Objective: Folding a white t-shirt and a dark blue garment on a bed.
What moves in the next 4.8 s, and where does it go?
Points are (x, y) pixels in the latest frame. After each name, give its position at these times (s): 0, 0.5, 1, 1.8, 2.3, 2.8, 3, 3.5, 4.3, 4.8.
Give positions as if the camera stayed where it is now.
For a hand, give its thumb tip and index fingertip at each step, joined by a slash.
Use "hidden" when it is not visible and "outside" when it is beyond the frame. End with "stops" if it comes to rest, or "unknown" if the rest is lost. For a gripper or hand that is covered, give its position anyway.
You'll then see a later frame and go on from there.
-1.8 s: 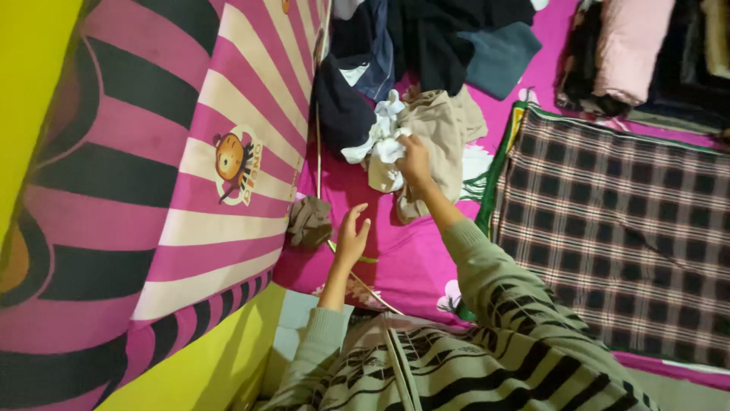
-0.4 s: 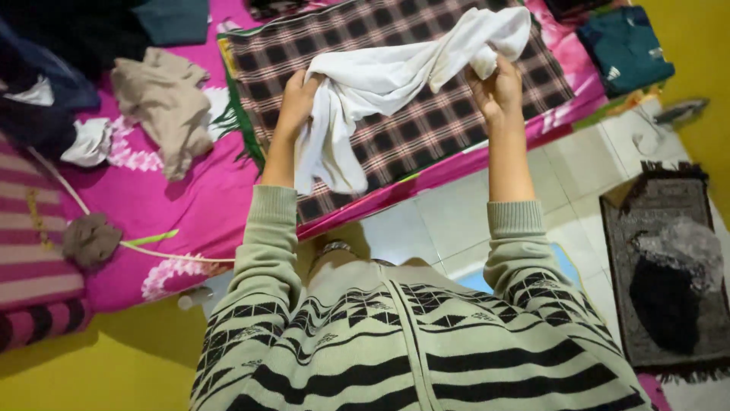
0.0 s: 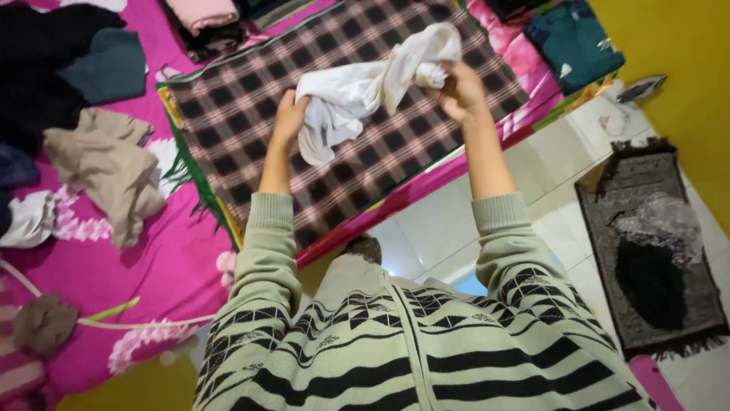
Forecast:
white t-shirt: (371, 85) (384, 117) (367, 141) (349, 124) (315, 71) (363, 152) (348, 150) (315, 128) (364, 140) (343, 144)
left hand: (309, 94)/(308, 97) (387, 109)/(384, 94) (354, 106)/(361, 115) (300, 123)/(309, 116) (162, 133)/(162, 114) (309, 153)/(314, 151) (322, 141)/(330, 135) (224, 151)/(211, 141) (315, 111)/(307, 102) (321, 101)/(328, 97)
right hand: (444, 59)/(435, 55) (403, 77)/(394, 84) (373, 93)/(372, 103) (380, 71)/(370, 83) outside (427, 116)/(433, 105) (381, 152)/(376, 119) (379, 57)/(371, 59) (389, 115)/(354, 85) (363, 115)/(355, 82)

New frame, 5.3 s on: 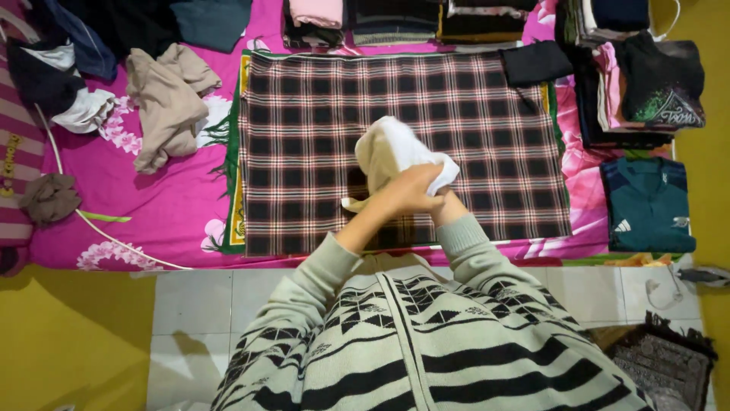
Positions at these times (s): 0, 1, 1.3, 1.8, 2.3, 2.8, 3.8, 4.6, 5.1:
white t-shirt: (396, 154) (412, 133) (399, 159) (367, 153) (400, 145) (395, 137) (395, 161) stops
left hand: (440, 203)/(446, 171) (446, 187)/(451, 171) (400, 126)/(394, 110) (308, 106)/(305, 108) (392, 145)/(376, 130) (384, 113)/(383, 116) (398, 138)/(387, 120) (395, 114)/(390, 117) (389, 140)/(381, 132)
right hand: (369, 145)/(369, 134) (400, 164)/(392, 157) (382, 143)/(373, 139) (427, 133)/(413, 138) (447, 62)/(432, 71) (475, 67)/(463, 68) (427, 109)/(418, 109) (409, 133)/(417, 96) (422, 123)/(407, 125)

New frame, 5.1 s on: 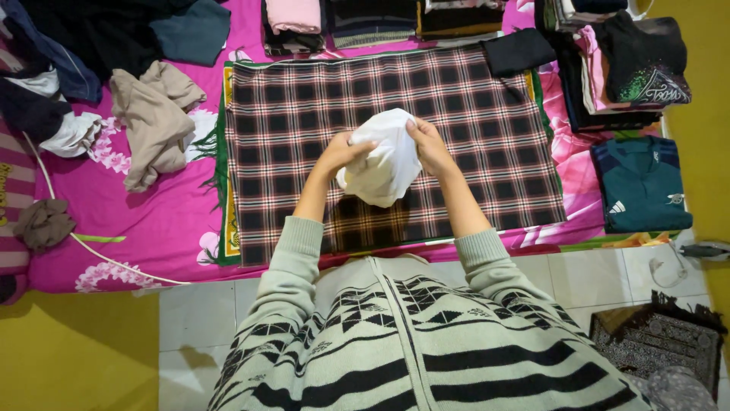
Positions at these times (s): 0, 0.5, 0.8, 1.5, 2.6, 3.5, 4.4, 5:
white t-shirt: (382, 158) (381, 151) (370, 163) (367, 172) (383, 165) (383, 159) (385, 152) (365, 142)
left hand: (375, 139)/(367, 132) (365, 124)/(368, 122) (384, 130)/(377, 101) (396, 143)/(387, 114) (425, 186)/(442, 142) (364, 119)/(369, 114) (366, 152)/(359, 101) (363, 101)/(365, 86)
right hand: (406, 120)/(392, 123) (417, 105)/(422, 100) (382, 141)/(374, 146) (380, 149)/(371, 150) (401, 159)/(391, 138) (392, 181)/(395, 172) (395, 104)/(414, 35) (380, 134)/(383, 108)

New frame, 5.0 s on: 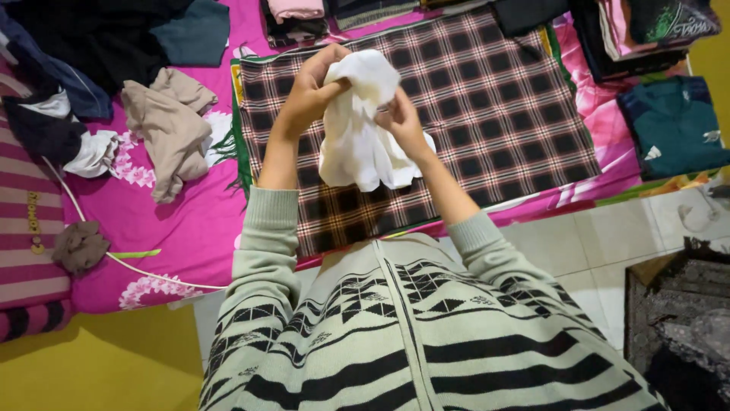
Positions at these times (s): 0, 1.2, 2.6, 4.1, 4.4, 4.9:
white t-shirt: (359, 126) (399, 140) (423, 106) (403, 96) (425, 88) (420, 96)
left hand: (351, 82)/(351, 66) (377, 145)/(383, 138) (396, 109)/(388, 96) (337, 63)/(331, 53) (335, 37)/(330, 30) (403, 88)/(411, 70)
right hand: (374, 116)/(376, 88) (407, 79)/(396, 73) (463, 10)/(457, 10) outside outside outside

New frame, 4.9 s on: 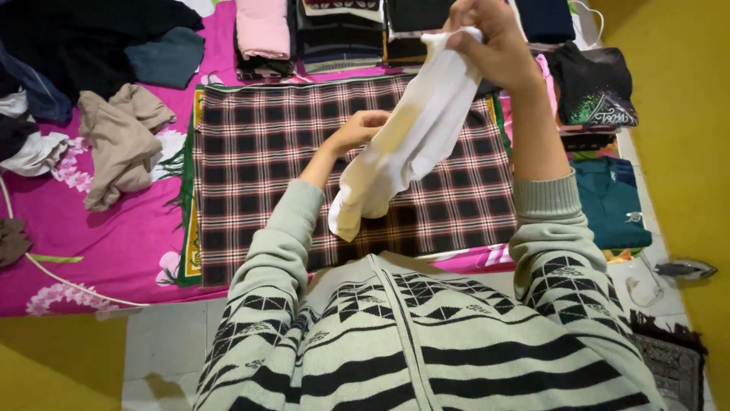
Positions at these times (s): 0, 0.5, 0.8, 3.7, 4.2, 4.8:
white t-shirt: (405, 135) (410, 114) (379, 96) (418, 73) (472, 78) (415, 156)
left hand: (389, 128)/(397, 114) (345, 103)/(346, 98) (300, 46)/(294, 35) unknown
right hand: (446, 38)/(456, 28) (495, 5)/outside (498, 11)/outside (638, 41)/(635, 56) unknown

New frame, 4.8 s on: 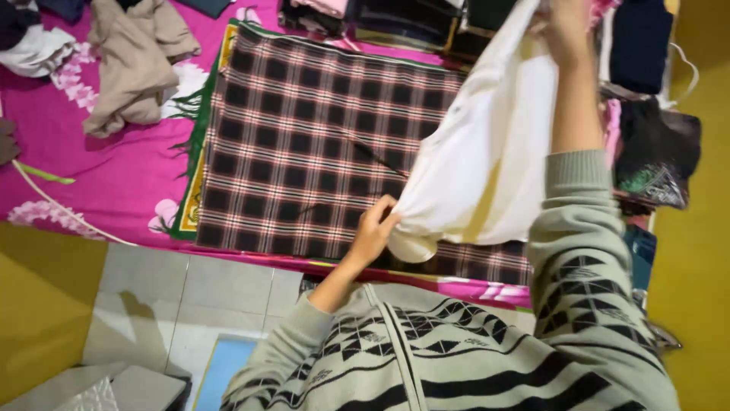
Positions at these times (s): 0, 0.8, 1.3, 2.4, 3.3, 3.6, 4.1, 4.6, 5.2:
white t-shirt: (485, 160) (385, 163) (373, 174) (397, 175) (407, 183) (407, 183) (408, 170) (409, 158) (404, 169)
left hand: (400, 214)/(398, 214) (295, 246)/(293, 247) (285, 252)/(273, 254) (284, 258)/(278, 258) (285, 187)/(280, 185) (312, 132)/(300, 133) (324, 105)/(323, 108) (318, 85)/(321, 81) (311, 202)/(289, 189)
right hand: outside/(539, 11) (344, 81)/(348, 78) (340, 172)/(338, 154) (500, 248)/(495, 253) (520, 217)/(524, 216) (503, 180)/(505, 186) (494, 163)/(497, 165) (498, 160)/(500, 160) (475, 224)/(486, 213)

